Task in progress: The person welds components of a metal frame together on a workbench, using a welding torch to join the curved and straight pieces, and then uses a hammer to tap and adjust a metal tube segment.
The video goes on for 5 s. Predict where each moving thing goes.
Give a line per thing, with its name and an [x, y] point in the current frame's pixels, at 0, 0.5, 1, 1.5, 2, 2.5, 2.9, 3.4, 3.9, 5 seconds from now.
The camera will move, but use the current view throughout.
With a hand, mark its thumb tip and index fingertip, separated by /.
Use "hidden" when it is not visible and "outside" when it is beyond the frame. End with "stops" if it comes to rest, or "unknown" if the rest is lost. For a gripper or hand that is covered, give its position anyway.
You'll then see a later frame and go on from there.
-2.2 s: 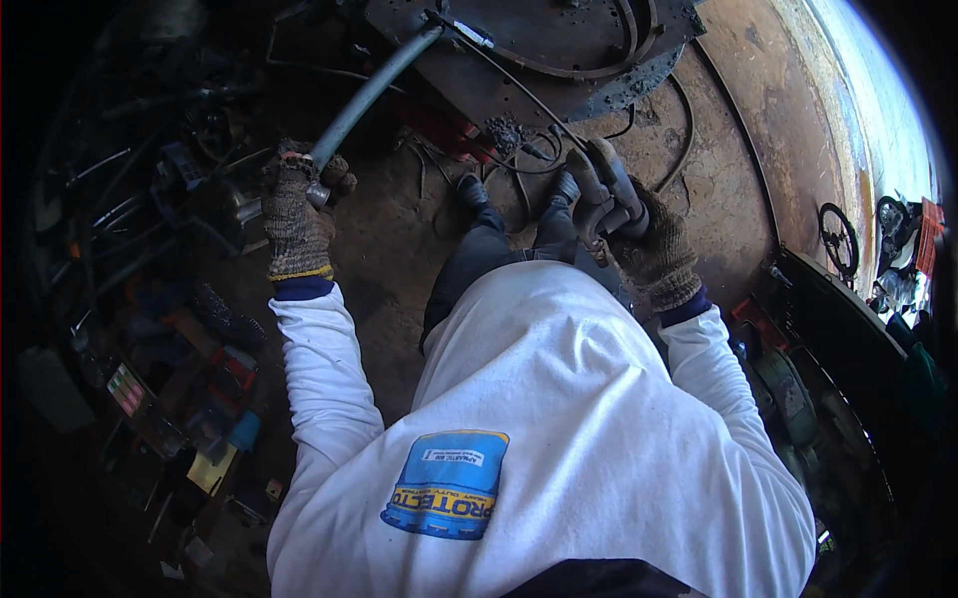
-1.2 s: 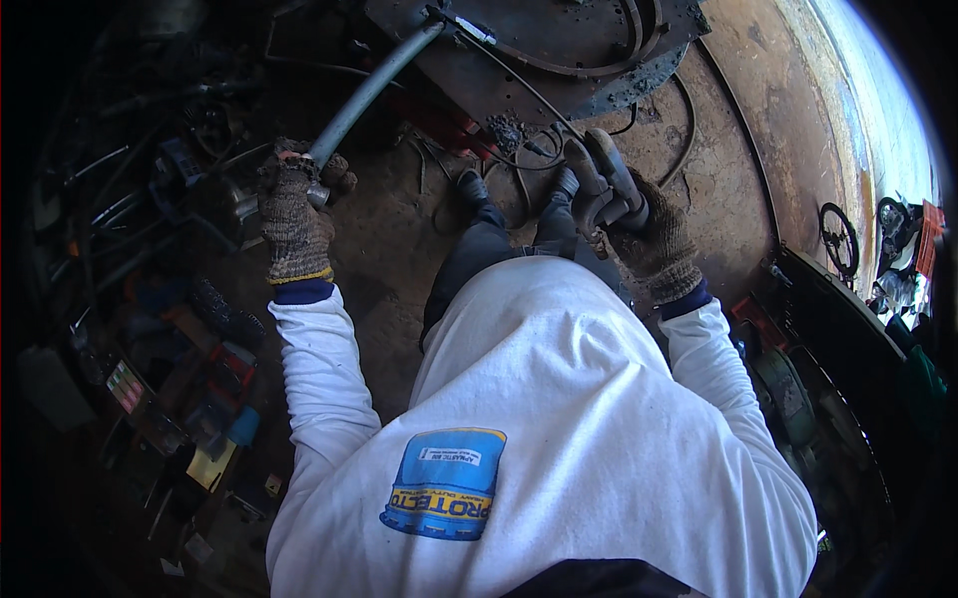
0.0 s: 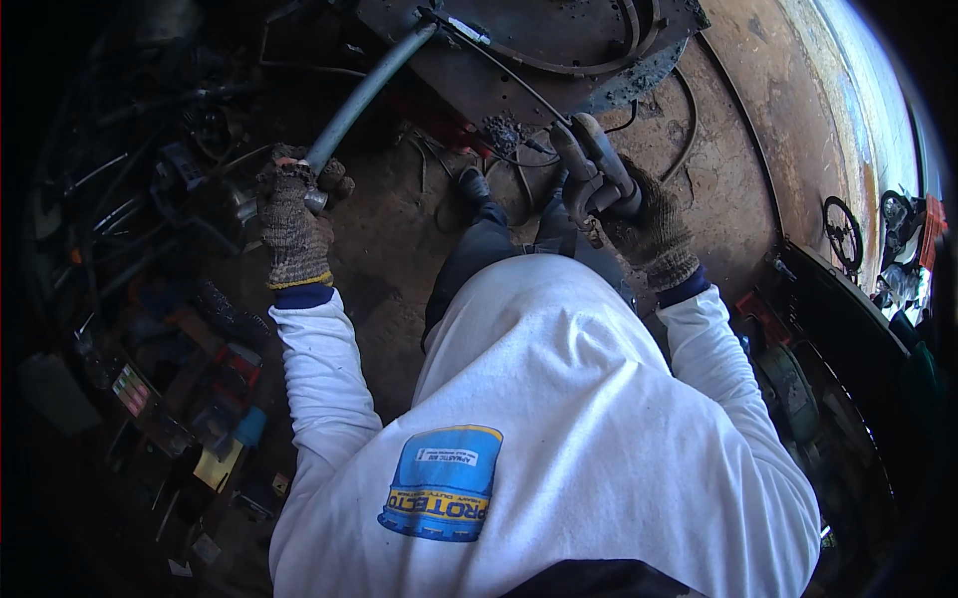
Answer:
welding electrode holder with rod: [594, 163] [593, 162] [590, 161] [596, 170] [600, 181] [586, 173] [594, 192] [607, 199] [620, 208] [631, 210]
right hand: [594, 213]/[607, 164] [594, 211]/[604, 164] [597, 208]/[606, 162] [597, 217]/[607, 169] [601, 226]/[614, 172] [591, 208]/[599, 162] [600, 210]/[604, 165] [651, 191]/[608, 170] [615, 226]/[621, 185] [614, 247]/[627, 197]

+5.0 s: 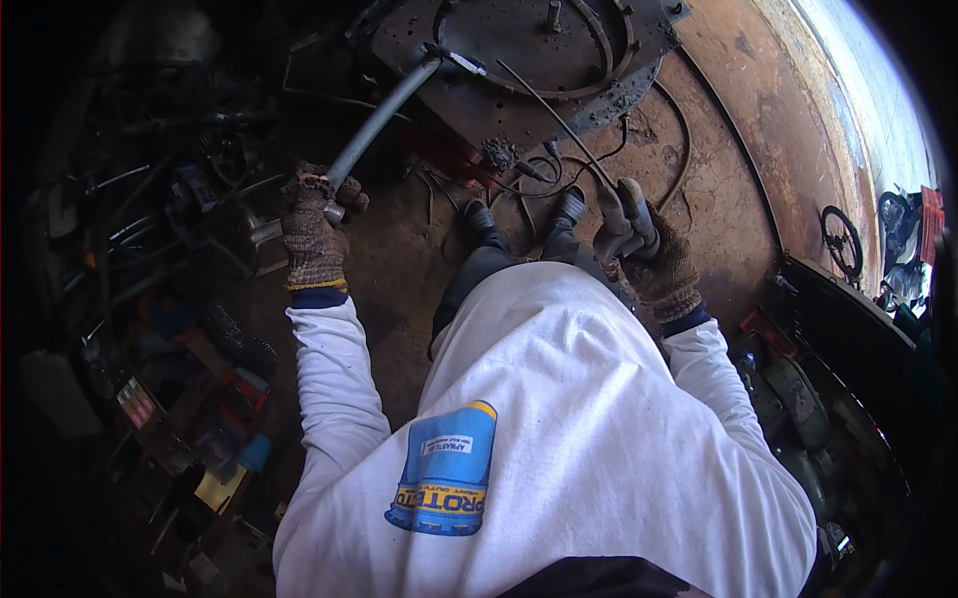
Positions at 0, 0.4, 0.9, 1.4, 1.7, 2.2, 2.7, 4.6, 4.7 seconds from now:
welding electrode holder with rod: [627, 221] [627, 221] [625, 220] [616, 216] [608, 215] [596, 217] [582, 219] [524, 280] [520, 279]
right hand: [612, 257]/[623, 209] [614, 256]/[625, 210] [613, 247]/[622, 204] [604, 248]/[612, 205] [598, 245]/[606, 201] [591, 254]/[603, 209] [583, 262]/[603, 206] [531, 297]/[547, 272] [511, 301]/[543, 271]

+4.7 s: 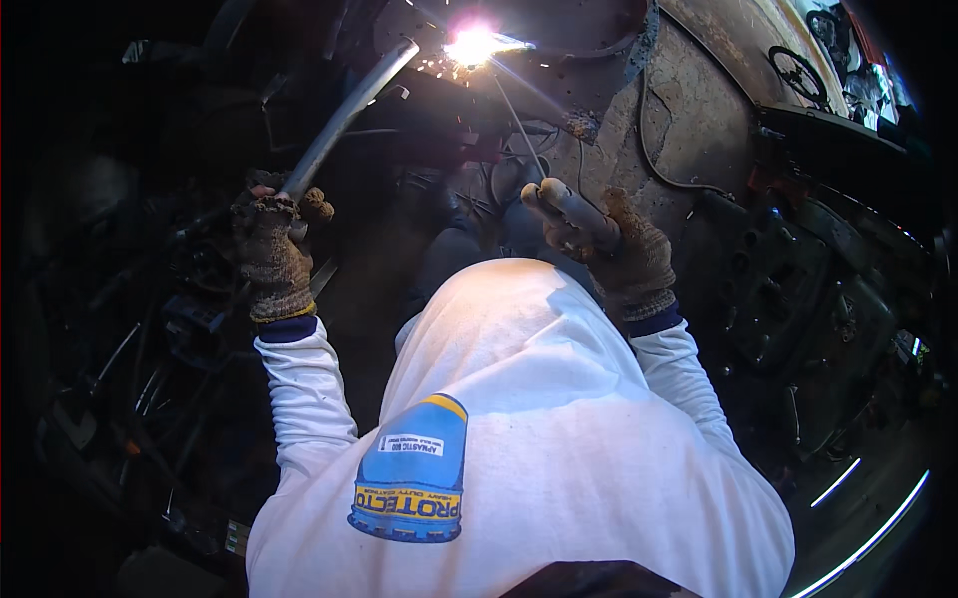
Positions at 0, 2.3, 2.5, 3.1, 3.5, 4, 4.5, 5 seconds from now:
steel hammer with tube handle: [332, 130] [343, 148] [343, 148] [344, 152] [341, 153] [334, 135] [292, 66] [306, 55]
welding electrode holder with rod: [569, 215] [578, 223] [580, 223] [586, 239] [581, 242] [576, 230] [526, 267] [490, 253]
left hand: [281, 200]/[275, 194] [293, 207]/[283, 198] [296, 210]/[287, 200] [295, 213]/[299, 203] [291, 209]/[287, 205] [280, 208]/[269, 202] [198, 128]/[206, 105] [220, 101]/[225, 82]
right hand: [572, 244]/[587, 196] [590, 245]/[600, 211] [610, 240]/[603, 203] [598, 260]/[608, 216] [590, 266]/[602, 220] [583, 268]/[604, 209] [531, 306]/[564, 254] [483, 303]/[514, 255]

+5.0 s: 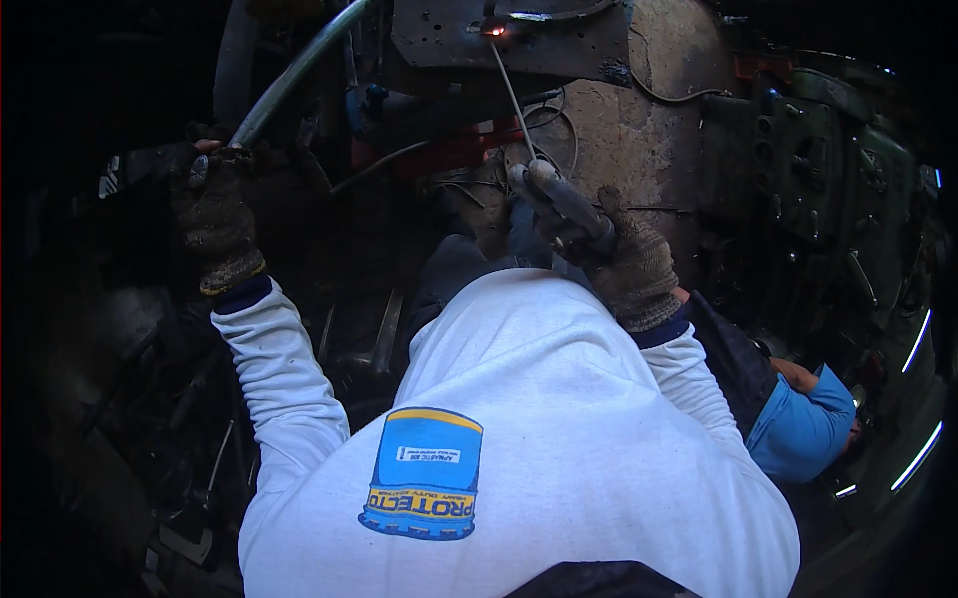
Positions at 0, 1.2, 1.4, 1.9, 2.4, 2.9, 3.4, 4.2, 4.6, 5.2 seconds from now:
steel hammer with tube handle: [280, 90] [293, 79] stops
welding electrode holder with rod: [558, 202] [544, 182] [543, 181] [544, 183] [542, 189] [541, 181] stops
left hand: [208, 169]/[204, 150] [228, 159]/[218, 139] [236, 153]/[226, 141] [230, 158]/[228, 152] [205, 159]/[209, 137] [194, 172]/[199, 142] [207, 164]/[200, 138] [236, 146]/[231, 138] [220, 151]/[208, 143] [194, 157]/[207, 140]
right hand: [570, 251]/[582, 196] [560, 235]/[584, 188] [559, 236]/[586, 190] [555, 243]/[583, 194] [564, 246]/[585, 187] [554, 238]/[579, 186] [553, 232]/[578, 182] [559, 227]/[589, 178] [561, 239]/[585, 185] [554, 233]/[578, 175]

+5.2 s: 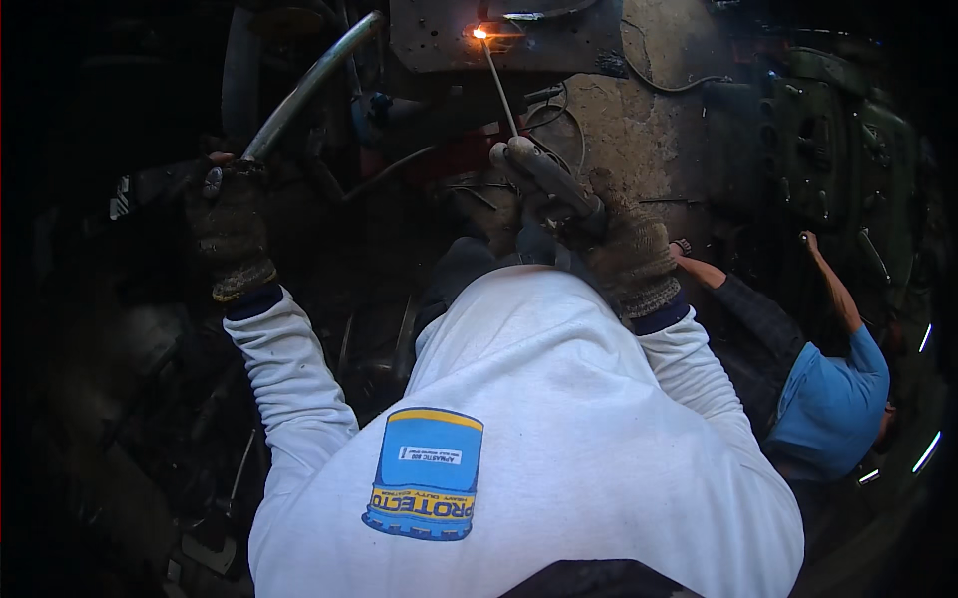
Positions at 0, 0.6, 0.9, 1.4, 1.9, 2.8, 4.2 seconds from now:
steel hammer with tube handle: [296, 97] [300, 97] [300, 98] [299, 99] [296, 102] [297, 103] [278, 117]
welding electrode holder with rod: [545, 181] [547, 178] [548, 177] [559, 190] [551, 181] [542, 175] [704, 101]
left hand: [204, 180]/[215, 163] [219, 176]/[224, 164] [227, 165]/[224, 160] [246, 166]/[236, 157] [209, 187]/[220, 163] [225, 185]/[224, 164] [221, 186]/[213, 178]
right hand: [563, 232]/[583, 173] [563, 221]/[592, 174] [564, 223]/[590, 179] [563, 224]/[589, 174] [559, 230]/[580, 179] [554, 223]/[576, 183] [693, 133]/[708, 108]

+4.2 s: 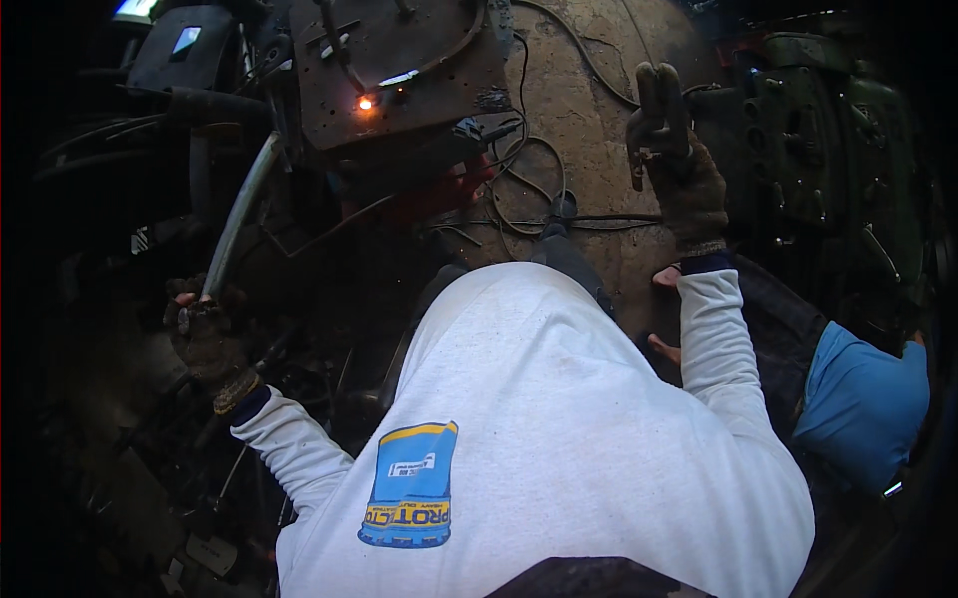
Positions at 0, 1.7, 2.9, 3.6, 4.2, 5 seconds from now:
steel hammer with tube handle: [232, 229] [575, 255] [609, 152] [482, 62] [430, 77] [447, 110]
left hand: [198, 303]/[190, 294] [572, 287]/[573, 295] [678, 201]/[665, 224] [450, 94]/[402, 99] [440, 114]/[394, 147] [485, 119]/[444, 112]

